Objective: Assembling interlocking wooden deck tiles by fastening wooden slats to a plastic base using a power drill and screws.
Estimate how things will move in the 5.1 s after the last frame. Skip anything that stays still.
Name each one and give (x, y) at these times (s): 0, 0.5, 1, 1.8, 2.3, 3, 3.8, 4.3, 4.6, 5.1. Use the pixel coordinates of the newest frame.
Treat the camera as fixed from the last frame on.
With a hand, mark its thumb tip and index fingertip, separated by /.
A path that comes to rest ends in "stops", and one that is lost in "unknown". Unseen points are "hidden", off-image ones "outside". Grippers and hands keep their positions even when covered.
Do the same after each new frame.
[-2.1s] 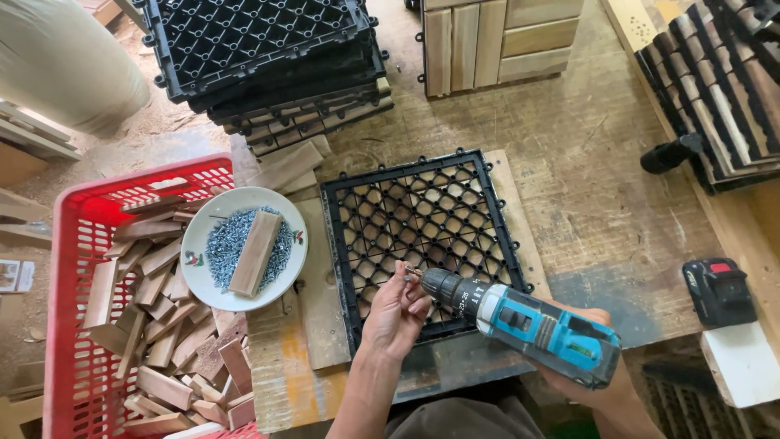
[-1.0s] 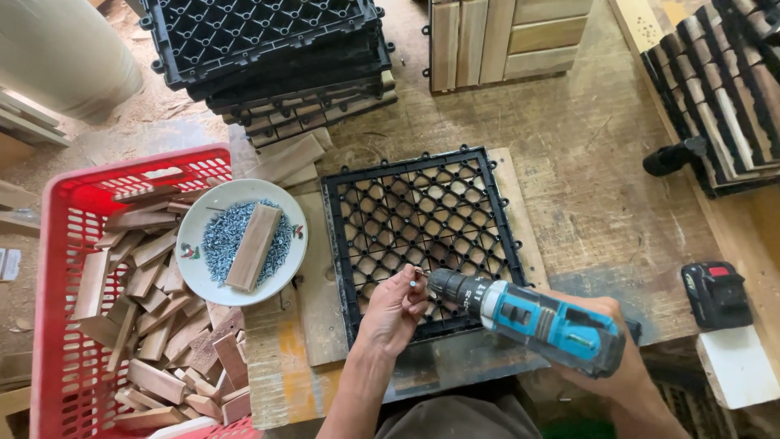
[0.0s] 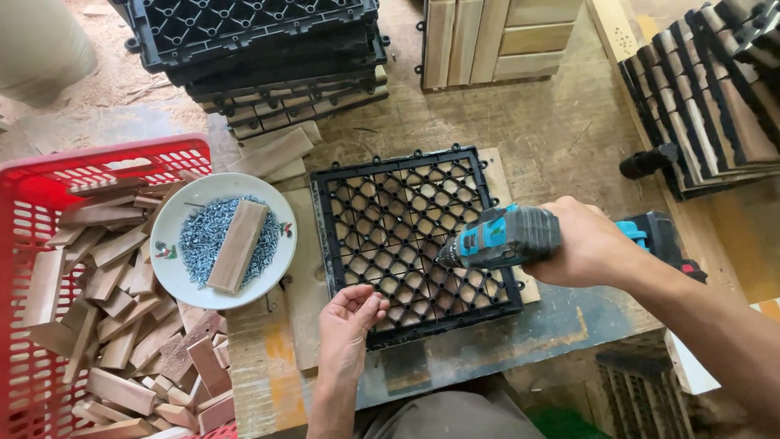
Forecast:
blue and black cordless drill: (509, 237) (489, 234) (487, 240) (536, 272) (526, 275) (468, 232) (420, 228) (422, 223) (422, 226) (464, 237)
small metal screw: (377, 295) (383, 295) (385, 293) (396, 282) (400, 287) hidden hidden hidden hidden hidden
left hand: (379, 298)/(372, 289) (384, 298)/(378, 288) (386, 296)/(380, 287) (391, 286)/(389, 279) (398, 289)/(395, 283) (426, 270)/(423, 213) (392, 260)/(392, 212) (396, 257)/(395, 209) (396, 257)/(395, 207) (291, 240)/(287, 215)
right hand: (531, 268)/(535, 253) (520, 259)/(521, 243) (524, 263)/(510, 246) (524, 308)/(515, 292) (524, 313)/(519, 304) (490, 262)/(501, 245) (453, 248)/(455, 236) (457, 242)/(457, 234) (459, 240)/(455, 233) (488, 261)/(484, 246)

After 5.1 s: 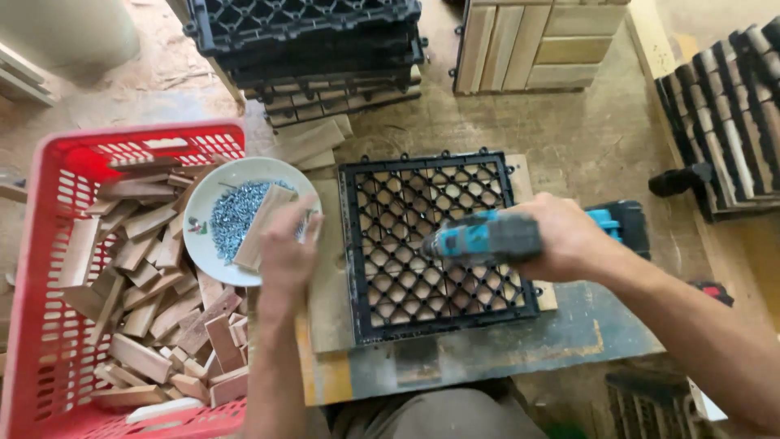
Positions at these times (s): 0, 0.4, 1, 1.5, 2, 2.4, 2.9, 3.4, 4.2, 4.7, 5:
blue and black cordless drill: (490, 239) (563, 287) (530, 251) (505, 245) (505, 244) (498, 242) (598, 317) (602, 336) (560, 320) (545, 315) (528, 312)
left hand: (319, 230)/(317, 205) (231, 248)/(234, 234) (232, 241)/(234, 235) (245, 220)/(245, 223) (307, 220)/(291, 201) (361, 262)/(359, 255) (427, 285)/(433, 286) (445, 295)/(453, 299) (488, 337)/(496, 289) (491, 327)/(502, 295) (483, 325)/(497, 295)
right hand: (513, 263)/(509, 249) (576, 319)/(585, 312) (553, 281)/(559, 274) (542, 253)/(518, 249) (544, 251)/(518, 243) (537, 250)/(522, 239) (587, 345)/(575, 321) (588, 361)/(572, 327) (588, 353)/(594, 338) (577, 345)/(571, 325) (559, 344)/(545, 316)

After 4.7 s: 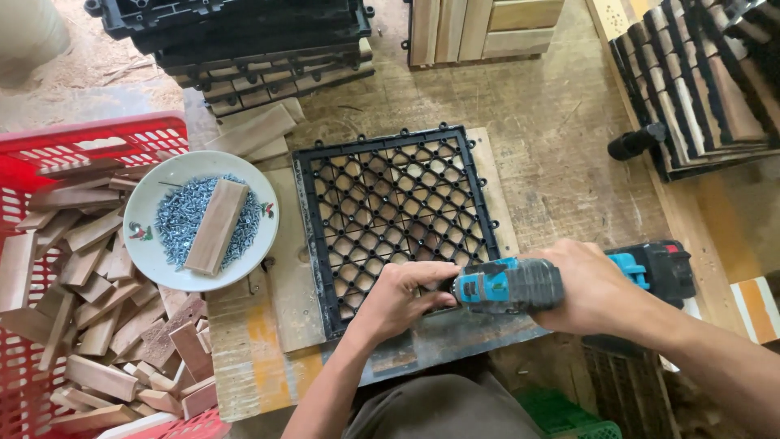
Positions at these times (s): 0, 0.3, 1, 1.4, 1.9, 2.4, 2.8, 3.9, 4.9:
blue and black cordless drill: (509, 285) (492, 285) (489, 293) (499, 286) (592, 256) (598, 273) (594, 315) (574, 365) (528, 301)
small metal screw: hidden hidden hidden hidden hidden hidden (440, 275) (463, 300) hidden
left hand: (456, 303)/(465, 270) (447, 301)/(459, 270) (443, 304)/(454, 274) (383, 275)/(388, 250) (179, 243)/(181, 235) (261, 231)/(250, 220) (424, 265)/(430, 266) (458, 301)/(468, 300) (481, 303)/(483, 270)
right hand: (541, 312)/(535, 294) (523, 313)/(508, 286) (526, 314)/(497, 285) (537, 300)/(511, 283) (568, 284)/(564, 252) (574, 298)/(567, 263) (574, 336)/(565, 293) (555, 377)/(552, 328) (553, 329)/(518, 278)

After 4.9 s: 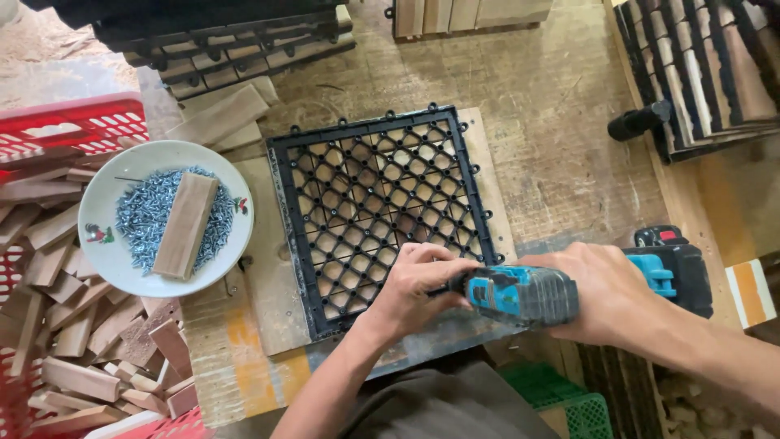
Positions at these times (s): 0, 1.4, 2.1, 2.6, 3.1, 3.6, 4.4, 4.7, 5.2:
blue and black cordless drill: (522, 295) (568, 362) (536, 355) (539, 339) (529, 323) (531, 321) (526, 331) (527, 344) (526, 373)
small metal screw: hidden hidden hidden hidden hidden (373, 277) (381, 290) (391, 296) (410, 307)
left hand: (473, 301)/(475, 266) (159, 242)/(158, 233) (164, 244)/(166, 238) (169, 249)/(170, 242) (169, 229)/(161, 225) (371, 273)/(371, 270) (372, 278)/(379, 298) (388, 282)/(390, 302) (402, 303)/(415, 307)
right hand: (548, 325)/(511, 271) (552, 377)/(551, 337) (529, 352)/(531, 322) (528, 339)/(539, 306) (532, 314)/(538, 282) (514, 297)/(515, 256) (501, 337)/(488, 289) (505, 364)/(491, 314) (515, 387)/(500, 327)

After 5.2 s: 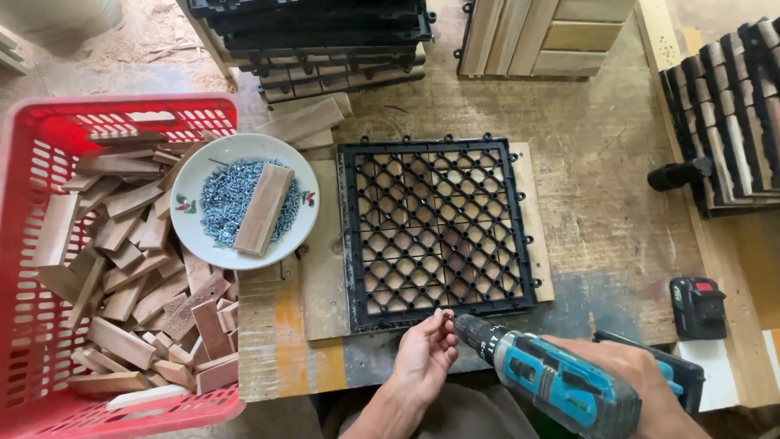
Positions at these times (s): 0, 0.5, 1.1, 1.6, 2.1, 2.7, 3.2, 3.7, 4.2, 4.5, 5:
blue and black cordless drill: (561, 383) (547, 365) (518, 312) (518, 299) (507, 300) (491, 292) (560, 284) (603, 325) (567, 327) (572, 316) (574, 320)
left hand: (438, 308)/(450, 314) (441, 308)/(455, 306) (438, 329)/(430, 295) (472, 338)/(489, 275) (471, 340)/(478, 274) (464, 336)/(466, 272) (256, 236)/(248, 213) (230, 227)/(223, 222) (418, 265)/(422, 259) (425, 266)/(433, 265) (420, 271)/(425, 277)
right hand: (549, 394)/(537, 337) (540, 376)/(526, 328) (547, 346)/(504, 292) (545, 325)/(498, 288) (538, 317)/(502, 288) (532, 309)/(498, 285) (586, 312)/(542, 267) (585, 348)/(591, 308) (557, 340)/(559, 298) (560, 335)/(559, 289) (552, 339)/(544, 292)

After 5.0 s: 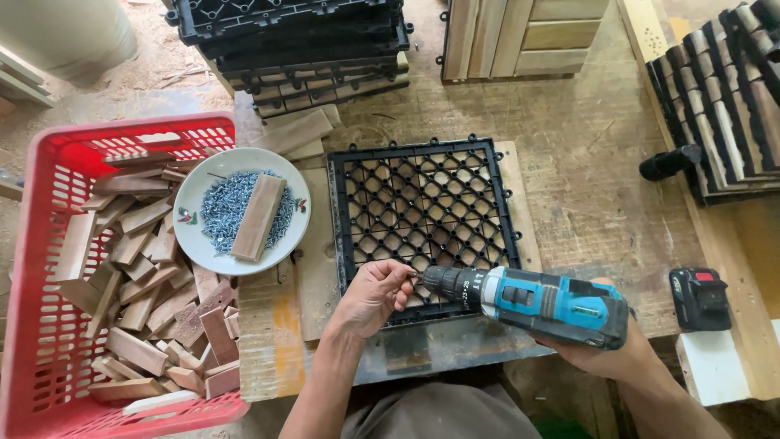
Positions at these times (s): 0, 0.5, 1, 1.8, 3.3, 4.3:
blue and black cordless drill: (551, 306) (536, 313) (530, 294) (481, 244) (456, 254) (457, 258)
small metal screw: (413, 274) (425, 271) (432, 275) hidden hidden hidden
left hand: (406, 267)/(412, 273) (417, 264)/(431, 271) (430, 284)/(439, 272) (455, 296)/(457, 208) (424, 296)/(422, 261) (437, 295)/(433, 240)
right hand: (531, 326)/(521, 280) (534, 332)/(514, 286) (543, 320)/(539, 310) (511, 268)/(502, 255) (491, 265)/(479, 260) (496, 267)/(477, 257)

